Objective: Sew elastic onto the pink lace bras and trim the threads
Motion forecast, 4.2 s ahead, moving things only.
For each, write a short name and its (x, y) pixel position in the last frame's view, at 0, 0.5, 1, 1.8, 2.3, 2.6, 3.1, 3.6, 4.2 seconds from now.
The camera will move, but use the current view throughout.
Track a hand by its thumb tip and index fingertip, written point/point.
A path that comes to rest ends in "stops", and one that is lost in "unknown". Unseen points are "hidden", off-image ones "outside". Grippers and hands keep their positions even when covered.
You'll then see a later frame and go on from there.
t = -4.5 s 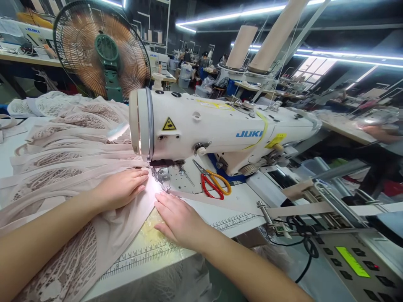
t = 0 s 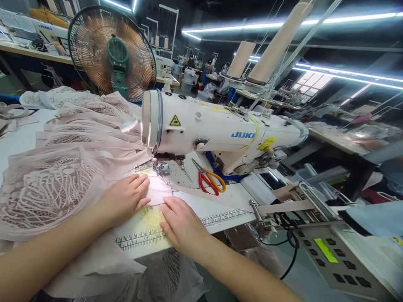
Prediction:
pink lace bra: (69, 201) (71, 195) (75, 189) (78, 189) (77, 184) (66, 189) (64, 200) (58, 248) (81, 223)
left hand: (148, 198)/(150, 184) (154, 184)/(152, 177) (149, 181)/(148, 182) (133, 190)/(147, 187) (136, 176)/(144, 176) (135, 173)/(141, 172) (57, 224)/(75, 205) (40, 169)/(35, 177) (150, 166)/(147, 166)
right hand: (160, 223)/(157, 208) (152, 232)/(151, 214) (138, 226)/(144, 211) (138, 227)/(142, 208) (139, 224)/(143, 209) (74, 288)/(94, 254) (106, 278)/(108, 278) (165, 211)/(162, 216) (134, 219)/(133, 205)

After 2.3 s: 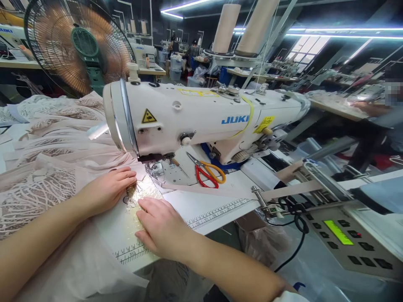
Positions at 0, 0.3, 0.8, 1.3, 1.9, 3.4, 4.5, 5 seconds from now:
pink lace bra: (50, 210) (36, 218) (34, 233) (36, 285) (67, 248) (71, 247) (64, 242) (56, 240)
left hand: (126, 184)/(137, 180) (125, 179)/(134, 176) (43, 253)/(65, 225) (8, 198)/(10, 205) (141, 169)/(139, 169) (142, 184)/(144, 180) (131, 200)/(146, 195) (128, 186)/(143, 182)
right hand: (136, 235)/(138, 218) outside/(89, 276) (105, 300)/(108, 299) (162, 217)/(159, 223) (130, 230)/(128, 215) (152, 216)/(149, 204) (145, 217)/(145, 191) (145, 217)/(146, 193)

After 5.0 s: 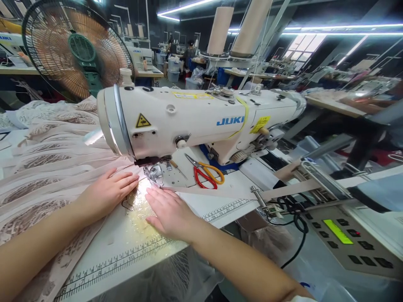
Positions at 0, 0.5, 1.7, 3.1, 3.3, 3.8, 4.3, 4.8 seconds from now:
pink lace bra: (54, 247) (41, 233) (39, 203) (46, 170) stops
pink lace bra: (164, 281) (164, 281) outside (58, 242) (34, 242) (44, 225) (46, 221) (51, 217)
left hand: (126, 189)/(142, 185) (71, 267)/(81, 240) (51, 224)/(70, 208) unknown
right hand: (144, 221)/(144, 196) outside outside (139, 186)/(137, 190) (146, 193)/(144, 197) (163, 218)/(155, 212) (159, 214)/(153, 208) (147, 219)/(146, 211)

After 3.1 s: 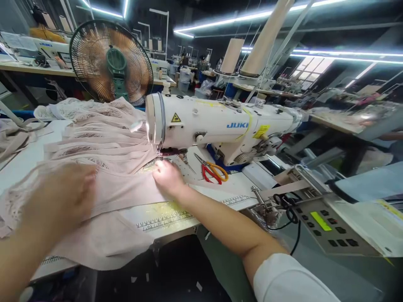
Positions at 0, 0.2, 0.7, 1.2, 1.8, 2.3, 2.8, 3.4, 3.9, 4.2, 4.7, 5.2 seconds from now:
pink lace bra: (94, 206) (81, 201) (89, 189) (90, 186) (97, 182) (98, 181) (97, 176) (94, 187) (91, 220) (101, 217) (106, 215) (101, 221)
right hand: (156, 173)/(154, 176) (162, 179)/(160, 183) (176, 200)/(168, 195) (172, 197)/(167, 193) (163, 199)/(162, 193) (154, 194)/(154, 186) (150, 192)/(153, 183) (143, 244)/(143, 245) (179, 197)/(176, 201) (171, 189)/(167, 192) (141, 214)/(141, 191) (151, 207)/(151, 188)

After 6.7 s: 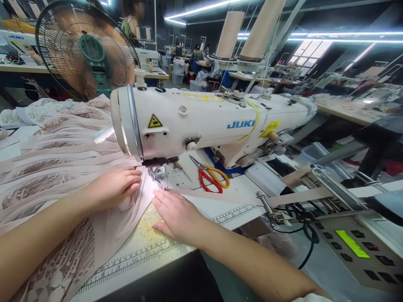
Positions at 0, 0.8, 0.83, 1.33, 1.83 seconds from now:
pink lace bra: (69, 247) (64, 246) (64, 245) (61, 256) (74, 247)
left hand: (140, 185)/(141, 186) (123, 196)/(144, 191) (123, 195)/(144, 190) (133, 199)/(139, 189) (131, 180)/(144, 175)
right hand: (150, 228)/(152, 201) (137, 216)/(145, 191) (137, 216)/(145, 191) (185, 228)/(180, 216) (217, 194)/(214, 190)

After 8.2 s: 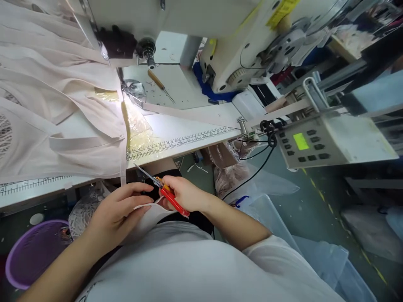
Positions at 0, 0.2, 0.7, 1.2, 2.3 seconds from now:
pink lace bra: (135, 220) (139, 216) (147, 207) (147, 209) (134, 217)
red and yellow scissors: (165, 190) (172, 187) (159, 185) (170, 188) (183, 201)
left hand: (142, 205)/(154, 204) (145, 206)/(151, 208) (147, 214)/(158, 209) (146, 202)/(145, 203) (135, 203)/(133, 200)
right hand: (165, 205)/(167, 196) (162, 204)/(173, 192) (165, 194)/(165, 185) (164, 203)/(167, 191) (166, 205)/(173, 203)

